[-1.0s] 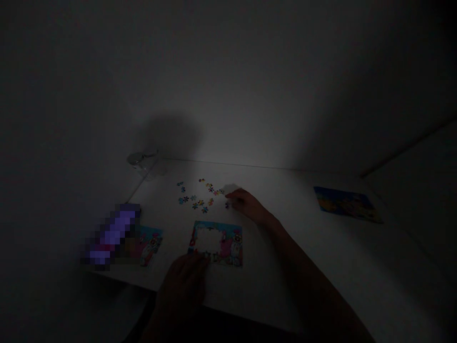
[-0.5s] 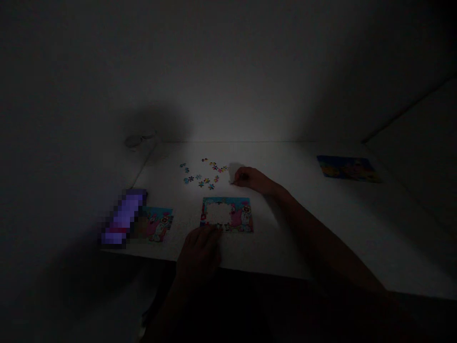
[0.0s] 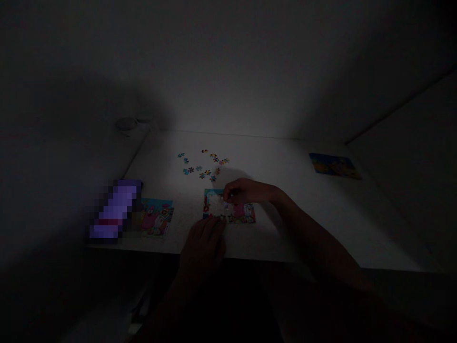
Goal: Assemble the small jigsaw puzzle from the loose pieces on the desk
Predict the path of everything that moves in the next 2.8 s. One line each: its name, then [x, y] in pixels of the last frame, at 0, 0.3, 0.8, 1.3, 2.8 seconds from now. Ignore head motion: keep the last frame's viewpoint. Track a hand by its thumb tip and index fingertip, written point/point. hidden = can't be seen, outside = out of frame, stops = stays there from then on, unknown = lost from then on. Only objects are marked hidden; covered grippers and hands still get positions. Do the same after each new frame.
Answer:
small jigsaw puzzle piece: [224, 197] [223, 203] [223, 203] [227, 180] [213, 157]
right hand: [229, 202]/[227, 203] [229, 207]/[225, 210] [229, 208]/[225, 212] [231, 180]/[228, 180] [217, 159]/[213, 158]

